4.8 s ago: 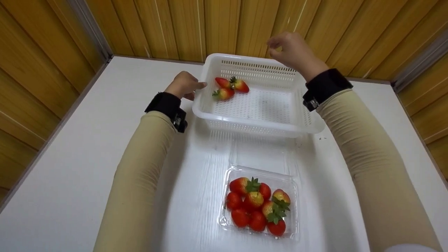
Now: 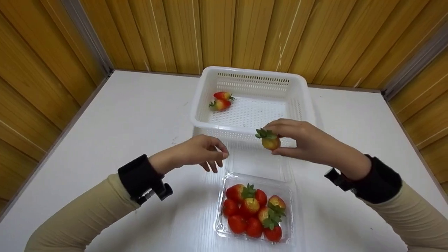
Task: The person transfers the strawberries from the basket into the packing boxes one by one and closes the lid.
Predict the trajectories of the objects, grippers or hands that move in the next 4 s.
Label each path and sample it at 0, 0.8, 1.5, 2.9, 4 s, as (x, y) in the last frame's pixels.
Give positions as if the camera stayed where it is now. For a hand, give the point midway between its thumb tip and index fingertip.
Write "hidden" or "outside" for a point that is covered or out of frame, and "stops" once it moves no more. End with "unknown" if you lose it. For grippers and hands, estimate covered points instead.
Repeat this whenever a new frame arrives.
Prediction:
yellow-red strawberry: (270, 141) (275, 197) (278, 226) (273, 220) (275, 217)
left hand: (231, 160) (225, 190) (226, 203) (226, 200) (198, 96)
right hand: (272, 149) (274, 203) (278, 233) (276, 226) (278, 67)

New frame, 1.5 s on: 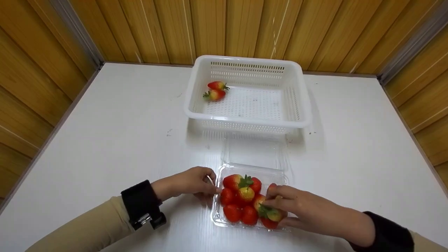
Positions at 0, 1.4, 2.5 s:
yellow-red strawberry: (274, 213) (269, 208) (271, 205)
left hand: (222, 193) (223, 190) (191, 87)
right hand: (275, 220) (272, 213) (270, 53)

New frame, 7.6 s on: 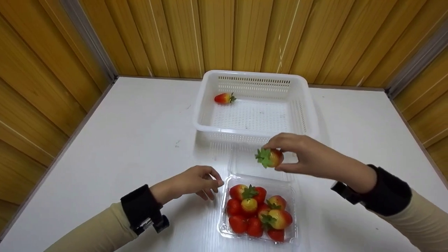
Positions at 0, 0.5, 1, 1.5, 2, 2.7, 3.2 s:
yellow-red strawberry: (271, 157) (277, 195) (275, 195) (273, 191) stops
left hand: (225, 186) (230, 201) (230, 203) (229, 202) (229, 202) (218, 185) (206, 120)
right hand: (273, 163) (279, 201) (275, 199) (276, 195) (277, 195) (286, 179) (284, 132)

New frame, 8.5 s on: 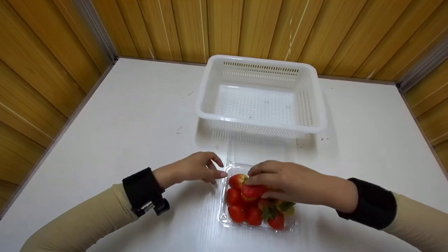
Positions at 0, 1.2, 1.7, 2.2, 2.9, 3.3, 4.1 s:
yellow-red strawberry: (254, 190) (255, 212) (254, 212) (253, 211) (248, 179) stops
left hand: (228, 175) (229, 192) (229, 192) (224, 184) (226, 154) (238, 158) (239, 151)
right hand: (258, 195) (262, 218) (262, 218) (265, 219) (276, 219) (303, 183) (305, 147)

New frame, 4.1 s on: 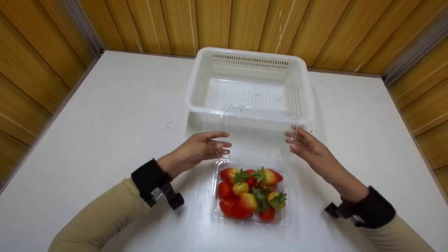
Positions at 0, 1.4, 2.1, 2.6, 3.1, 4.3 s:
clear plastic clamshell box: (251, 192) (245, 163) stops
left hand: (230, 144) (225, 136) (223, 146) (221, 147) (218, 140) (215, 187)
right hand: (294, 139) (285, 144) (279, 169) (278, 174) (277, 176) (282, 166)

